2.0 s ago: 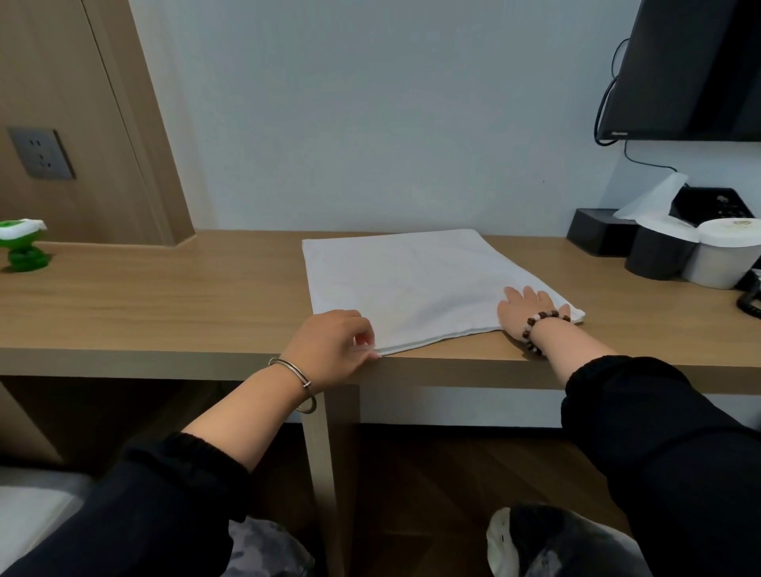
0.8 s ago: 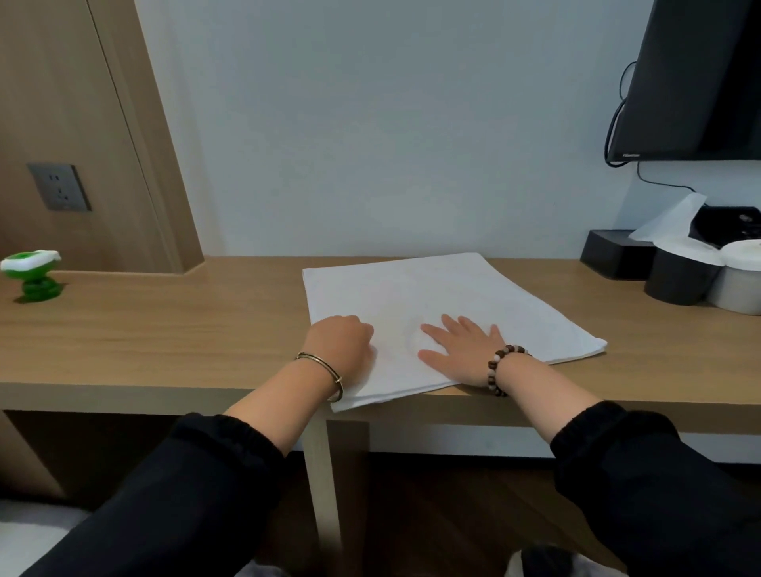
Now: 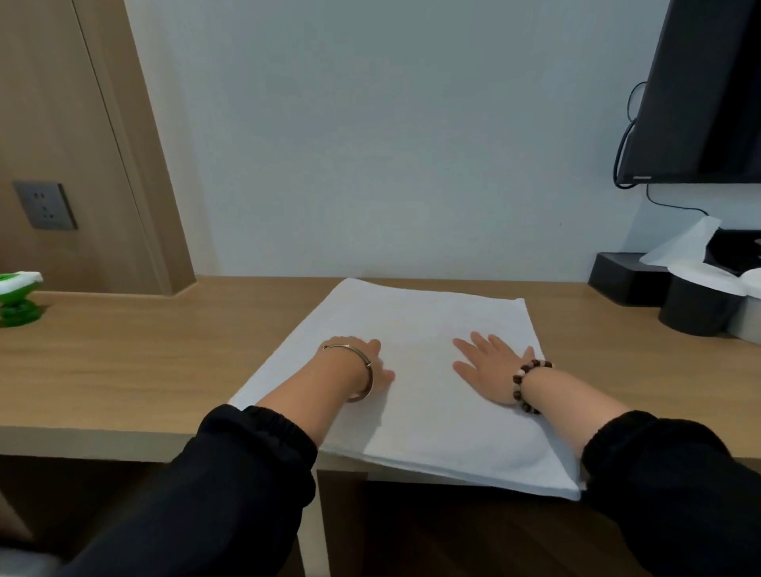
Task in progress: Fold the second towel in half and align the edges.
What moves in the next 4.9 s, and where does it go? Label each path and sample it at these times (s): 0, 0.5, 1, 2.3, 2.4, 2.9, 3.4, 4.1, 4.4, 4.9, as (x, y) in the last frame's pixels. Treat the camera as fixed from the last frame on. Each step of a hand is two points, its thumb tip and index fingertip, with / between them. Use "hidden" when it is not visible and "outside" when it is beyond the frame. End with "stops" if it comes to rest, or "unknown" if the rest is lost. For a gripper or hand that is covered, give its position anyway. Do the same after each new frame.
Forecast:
flat white hand towel: (419, 369) (421, 385) (418, 381) (419, 376) (420, 374) (422, 322) (430, 337) stops
left hand: (388, 367)/(367, 354) (386, 301)/(380, 289) (357, 302)/(346, 291) (325, 291)/(325, 284) (325, 288)/(325, 276) (320, 238)/(326, 233) (314, 313)/(323, 311) (405, 347)/(402, 342) (399, 344)/(402, 346) (396, 345)/(398, 352)
right hand: (454, 363)/(453, 339) (409, 302)/(411, 291) (446, 300)/(454, 289) (491, 289)/(494, 299) (497, 286)/(496, 295) (504, 241)/(502, 239) (544, 301)/(541, 298) (448, 339)/(443, 338) (446, 331)/(435, 326) (462, 342)/(459, 352)

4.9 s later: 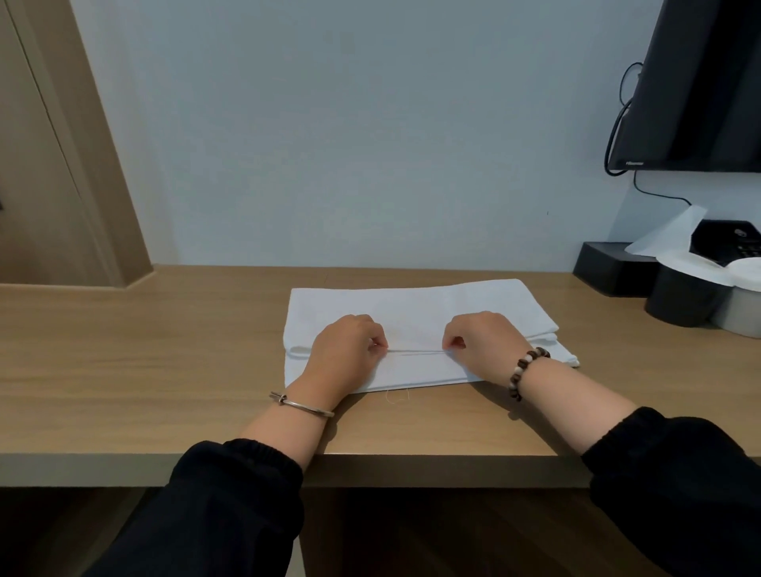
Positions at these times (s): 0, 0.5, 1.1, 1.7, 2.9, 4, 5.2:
left hand: (379, 342)/(382, 349) (381, 344)/(382, 352) (382, 344)/(382, 352) (382, 345)/(384, 351) (383, 344)/(384, 351) (366, 344)/(368, 353) (332, 341)/(330, 341)
right hand: (451, 337)/(448, 348) (460, 344)/(459, 354) (546, 322)/(555, 339) (544, 331)/(558, 341) (539, 328)/(540, 322) (547, 329)/(548, 337) (468, 337)/(474, 351)

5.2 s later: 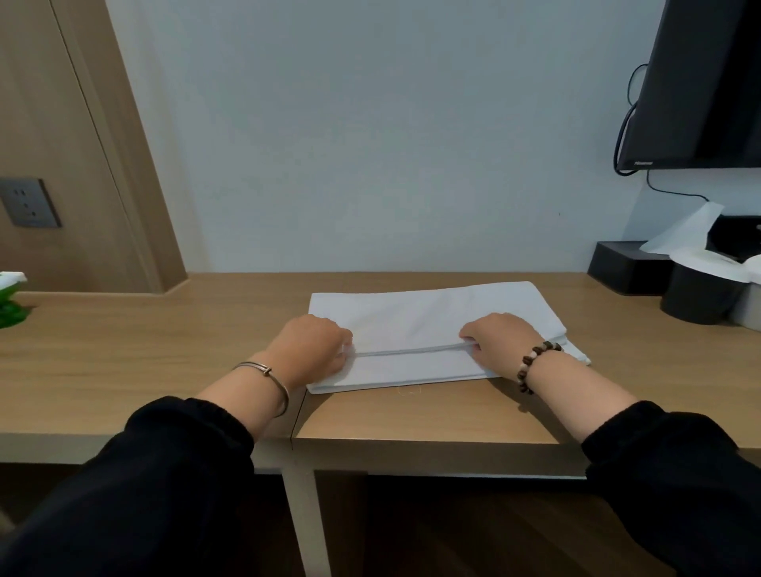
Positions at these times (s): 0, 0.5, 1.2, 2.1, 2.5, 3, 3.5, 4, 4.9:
flat white hand towel: (434, 333) (436, 333) (444, 351) (445, 351) (450, 353) (448, 351) (424, 352) (431, 351) (429, 355)
left hand: (349, 340)/(348, 340) (319, 324)/(323, 327) (330, 361)/(327, 367) (327, 382)/(329, 385) (307, 395)/(318, 397) (296, 417)/(318, 404) (417, 382)/(433, 360) (385, 359)/(426, 334) (415, 393)/(431, 367)
right hand: (478, 335)/(483, 349) (509, 307)/(488, 297) (528, 357)/(516, 355) (497, 364)/(453, 335) (471, 388)/(453, 365) (498, 375)/(454, 355) (471, 384)/(427, 370) (549, 347)/(493, 319) (545, 383)/(515, 331)

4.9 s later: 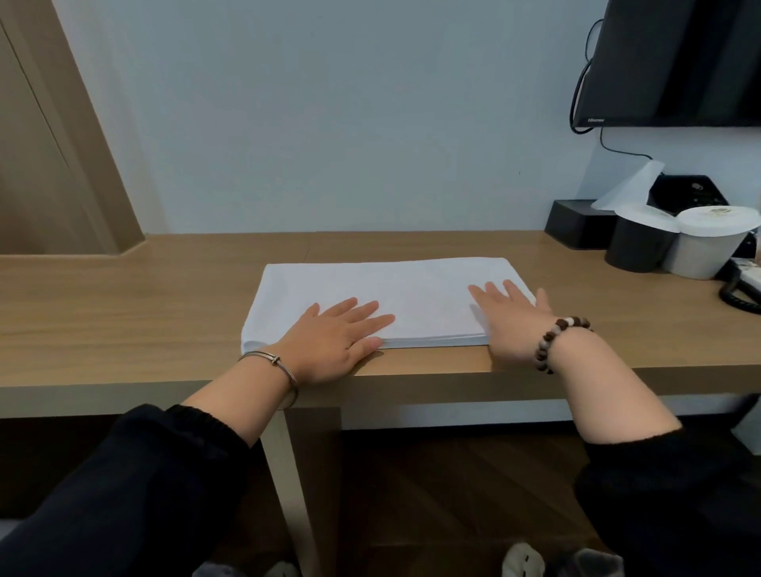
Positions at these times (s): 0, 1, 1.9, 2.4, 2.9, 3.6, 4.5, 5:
flat white hand towel: (392, 302) (335, 297) (339, 301) (339, 300) (343, 299) (410, 309) (434, 305) (430, 304)
left hand: (378, 335)/(394, 313) (401, 311)/(395, 292) (427, 332)/(404, 295) (410, 322)/(401, 293) (368, 304)/(371, 300) (329, 308)/(333, 291) (291, 300)/(296, 284) (283, 297)/(293, 301)
right hand: (497, 323)/(472, 279) (498, 285)/(483, 270) (433, 271)/(450, 302) (432, 273)/(439, 265) (416, 321)/(420, 309) (427, 300)/(429, 281) (367, 303)/(363, 280) (368, 303)/(365, 282)

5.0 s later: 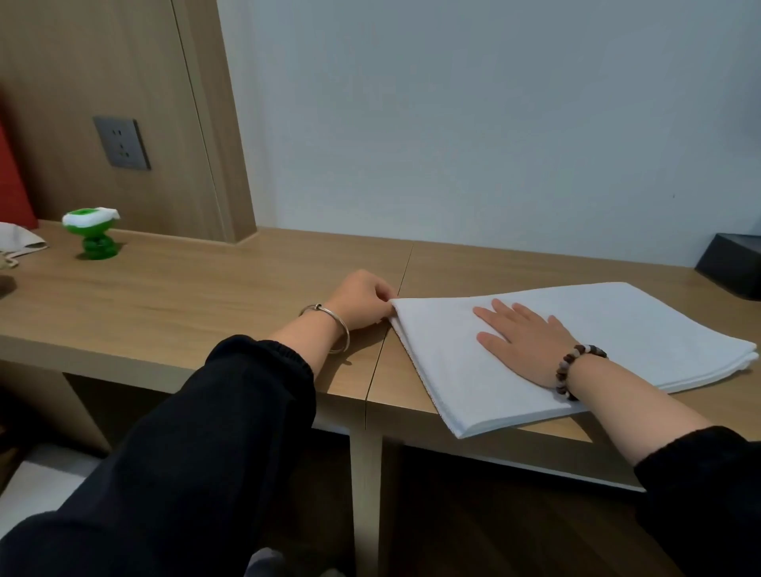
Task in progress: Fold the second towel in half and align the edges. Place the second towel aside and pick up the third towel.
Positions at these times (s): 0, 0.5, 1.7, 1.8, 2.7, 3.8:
flat white hand towel: (556, 345) (559, 347) (549, 349) (552, 355) (541, 350) hidden
left hand: (388, 309)/(397, 315) (410, 298)/(394, 308) (446, 313)/(436, 303) (470, 301)/(463, 288) (449, 311)/(453, 303) unknown
right hand: (479, 331)/(474, 304) (478, 332)/(475, 305) (581, 314)/(591, 289) (542, 297)/(547, 272) (581, 324)/(566, 319) outside

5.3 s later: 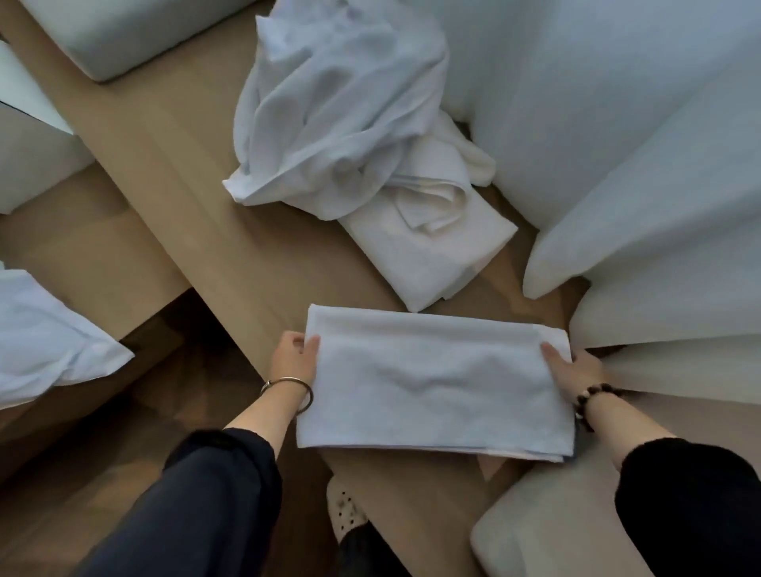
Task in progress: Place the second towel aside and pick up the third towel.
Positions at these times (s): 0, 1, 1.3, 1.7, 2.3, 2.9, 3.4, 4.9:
crumpled white towel: (339, 107) (339, 107) (339, 107) (339, 107) (339, 107) (339, 107) (302, 22) hidden
left hand: (310, 332)/(306, 338) (323, 337)/(314, 345) (343, 345)/(321, 302) (384, 368)/(381, 328) (412, 339)/(410, 281) (301, 130)/(294, 58) (295, 76)/(285, 83) unknown
right hand: (544, 338)/(549, 351) (567, 350)/(560, 377) (553, 359)/(579, 355) (482, 366)/(493, 332) (464, 331)/(487, 282) (348, 114)/(401, 66) (405, 87)/(407, 82) unknown

